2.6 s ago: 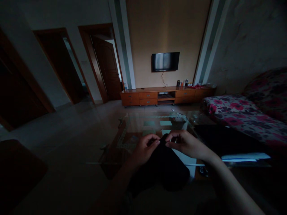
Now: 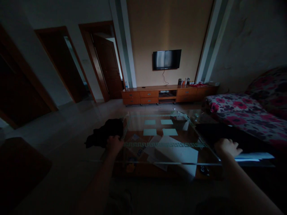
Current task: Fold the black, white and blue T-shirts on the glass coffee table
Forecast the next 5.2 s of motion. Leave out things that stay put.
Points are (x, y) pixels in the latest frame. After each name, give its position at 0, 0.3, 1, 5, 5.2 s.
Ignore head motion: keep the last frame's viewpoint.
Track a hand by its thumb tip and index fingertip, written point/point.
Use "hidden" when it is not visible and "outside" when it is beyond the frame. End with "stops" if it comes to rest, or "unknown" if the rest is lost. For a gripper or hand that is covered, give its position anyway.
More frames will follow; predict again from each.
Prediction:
black T-shirt: (231, 137) (214, 144) (148, 174) (104, 133) (104, 133)
black T-shirt: hidden hidden (231, 140) (167, 170) (163, 178)
left hand: (122, 140)/(120, 139) (128, 136)/(129, 135) (128, 127)/(129, 127) (121, 130)/(120, 128) (123, 127)/(122, 125)

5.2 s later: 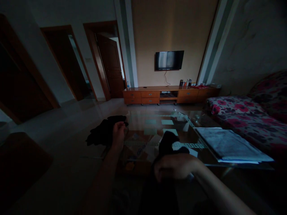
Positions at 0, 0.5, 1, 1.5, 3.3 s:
black T-shirt: (162, 173) (158, 170) (101, 119) (102, 135) (96, 152)
grey T-shirt: (232, 144) (232, 144) (232, 144) (233, 143) (172, 171)
left hand: (125, 125)/(124, 123) (152, 147)/(151, 143) (116, 126)/(112, 123) (122, 129)/(117, 128) (129, 127)/(128, 125)
right hand: (160, 174)/(162, 178) (163, 134)/(160, 130) (192, 119)/(192, 117) (214, 146)/(216, 146) (174, 139)/(173, 137)

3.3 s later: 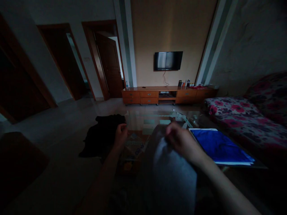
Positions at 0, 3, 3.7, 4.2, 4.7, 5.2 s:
grey T-shirt: (168, 170) (95, 142) stops
blue T-shirt: (221, 146) (232, 147) (163, 177) (134, 116) (105, 126) (106, 125)
white T-shirt with dark print: (233, 164) (233, 164) (233, 164) (233, 164) (233, 164) (219, 143)
left hand: (127, 128)/(126, 125) (124, 127)/(120, 125) (141, 134)/(143, 128) (112, 117)/(109, 113) (113, 128)/(104, 125) (115, 128)/(106, 128)
right hand: (171, 139)/(170, 137) (210, 126)/(209, 126) (159, 136)/(160, 139) (177, 122)/(177, 123) (208, 144)/(210, 144) (211, 146)/(212, 145)

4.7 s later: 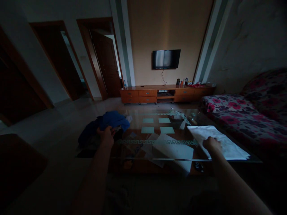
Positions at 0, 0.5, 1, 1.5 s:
white T-shirt with dark print: (220, 142) (218, 141) (199, 128) hidden
left hand: (112, 128)/(103, 125) (114, 127)/(104, 127) (119, 126)/(112, 124) (119, 126)/(114, 124)
right hand: (206, 141)/(208, 141) (209, 142)/(210, 141) (208, 112)/(214, 107) unknown

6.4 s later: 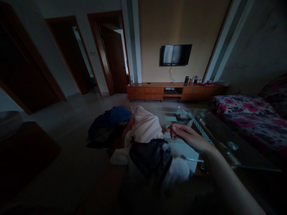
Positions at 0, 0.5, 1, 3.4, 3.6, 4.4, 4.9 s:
white T-shirt with dark print: (149, 149) (139, 156) (150, 154) (197, 213) (188, 204) (197, 203) (232, 196)
right hand: (173, 128)/(168, 133) (161, 173)/(150, 158) (178, 131)/(177, 133) outside/(282, 105) outside/(279, 108) outside outside

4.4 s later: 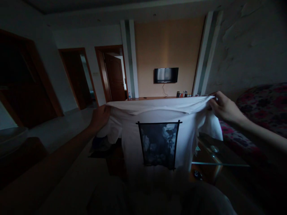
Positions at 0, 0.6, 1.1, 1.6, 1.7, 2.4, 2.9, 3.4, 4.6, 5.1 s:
white T-shirt with dark print: (159, 143) (164, 135) (163, 130) (162, 128) (163, 130) (164, 138) stops
left hand: (110, 106)/(110, 113) (111, 115)/(112, 115) unknown
right hand: (208, 101)/(208, 100) (225, 112)/(224, 116) unknown

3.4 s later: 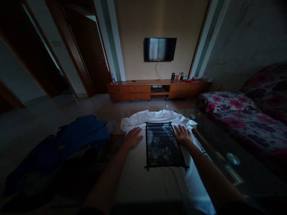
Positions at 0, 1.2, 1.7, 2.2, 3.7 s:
white T-shirt with dark print: (163, 146) (164, 155) (164, 155) (164, 155) (160, 157)
left hand: (142, 137)/(141, 130) (126, 131)/(121, 131) unknown
right hand: (174, 133)/(176, 127) (176, 139)/(178, 131) (175, 138)/(178, 131) (175, 138)/(178, 131) (173, 141)/(176, 133)

